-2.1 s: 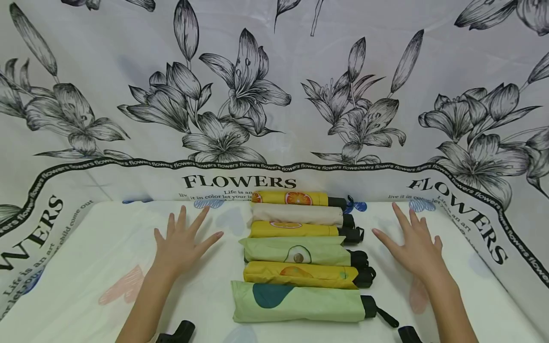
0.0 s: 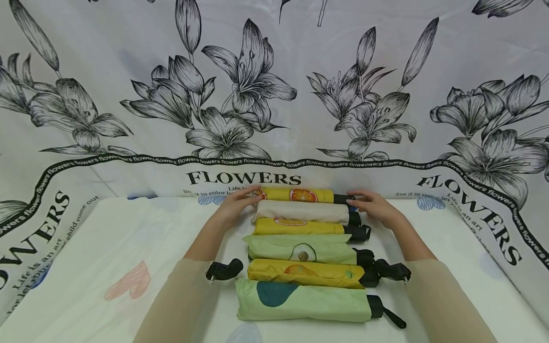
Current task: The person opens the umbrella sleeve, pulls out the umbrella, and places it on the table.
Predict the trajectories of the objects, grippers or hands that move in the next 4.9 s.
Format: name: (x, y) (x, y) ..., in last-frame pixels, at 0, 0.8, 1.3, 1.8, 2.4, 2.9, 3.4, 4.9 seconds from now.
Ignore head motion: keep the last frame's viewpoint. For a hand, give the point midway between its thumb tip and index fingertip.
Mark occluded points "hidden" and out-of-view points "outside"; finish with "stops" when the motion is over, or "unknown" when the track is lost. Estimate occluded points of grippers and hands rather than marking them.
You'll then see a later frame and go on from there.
black and yellow folding umbrella: (342, 199) (343, 199) (345, 200) (347, 199) (351, 199) (356, 201) (366, 203) hidden
right hand: (344, 197) (342, 199) (342, 200) (345, 199) (359, 200) (370, 201) (390, 204) unknown

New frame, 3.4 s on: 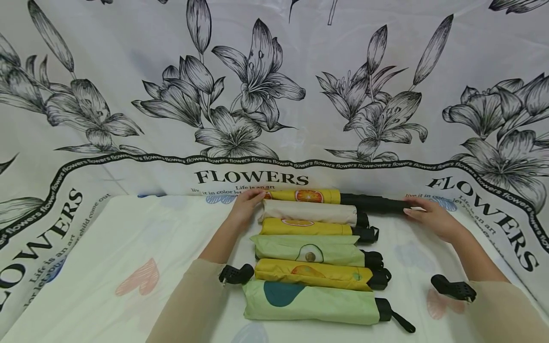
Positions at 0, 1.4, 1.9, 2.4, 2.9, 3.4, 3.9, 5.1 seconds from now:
black and yellow folding umbrella: (375, 204) hidden hidden (398, 206) stops
left hand: (260, 194) (260, 194) (261, 193) (251, 195) (250, 205) (252, 213) (256, 218) (256, 220)

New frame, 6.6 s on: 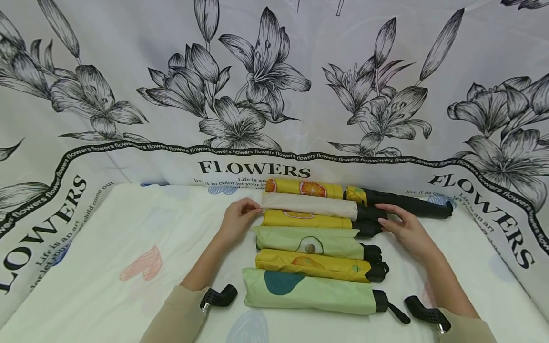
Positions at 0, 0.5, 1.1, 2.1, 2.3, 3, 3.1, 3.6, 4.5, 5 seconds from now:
black and green folding umbrella: (371, 213) (374, 215) (385, 217) (404, 219) stops
left hand: (255, 211) (255, 211) (255, 211) (254, 211) (254, 211) (249, 208) (249, 207) (249, 208) (243, 218) (252, 223)
right hand: (374, 213) (376, 214) (398, 216) (432, 220) (438, 220) (448, 222) (450, 222) (448, 224) (445, 210) (407, 206)

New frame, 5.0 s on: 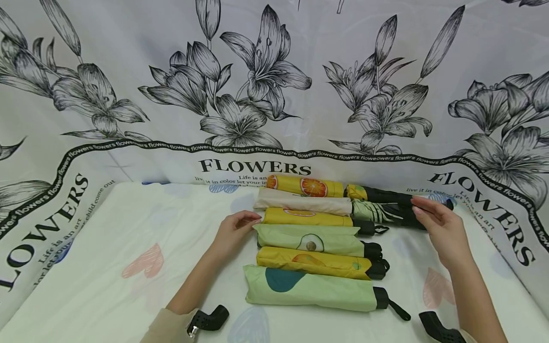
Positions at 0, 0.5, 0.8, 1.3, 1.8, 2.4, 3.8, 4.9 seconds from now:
black and green folding umbrella: (364, 228) (364, 228) (364, 228) (365, 226) (364, 226) (370, 228) (387, 234) (410, 236)
right hand: (408, 204) (384, 211) (371, 218) (362, 226) (363, 228) (372, 229) (409, 238) (453, 244)

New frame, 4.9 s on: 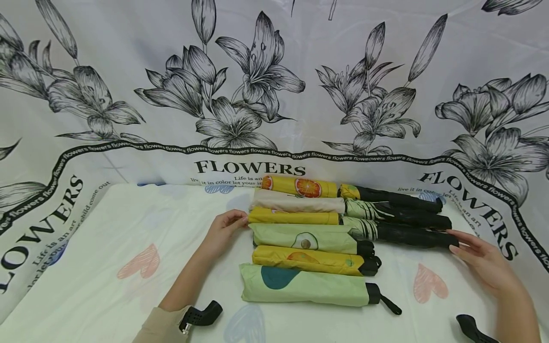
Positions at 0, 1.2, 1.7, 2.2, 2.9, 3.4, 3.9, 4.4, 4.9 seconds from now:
left hand: (242, 221) (240, 221) (244, 226) (247, 231) (247, 231) (246, 230) stops
right hand: (442, 241) (459, 229) (418, 216) (377, 230) (358, 245) (358, 245) (361, 245) (369, 244) (371, 243)

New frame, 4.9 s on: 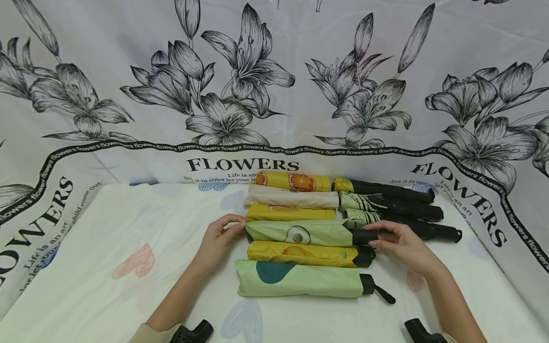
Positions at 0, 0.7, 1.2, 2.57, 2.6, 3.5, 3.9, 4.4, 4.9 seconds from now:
black and green folding umbrella: (365, 236) (363, 236) (371, 236) (402, 240) (403, 240) (410, 244) stops
left hand: (238, 225) (233, 225) (232, 227) (233, 228) (233, 228) (233, 228) (233, 227) (226, 226) (240, 246)
right hand: (364, 236) (375, 236) (390, 237) (452, 244) (453, 244) (457, 248) (456, 243) (425, 226) (381, 239)

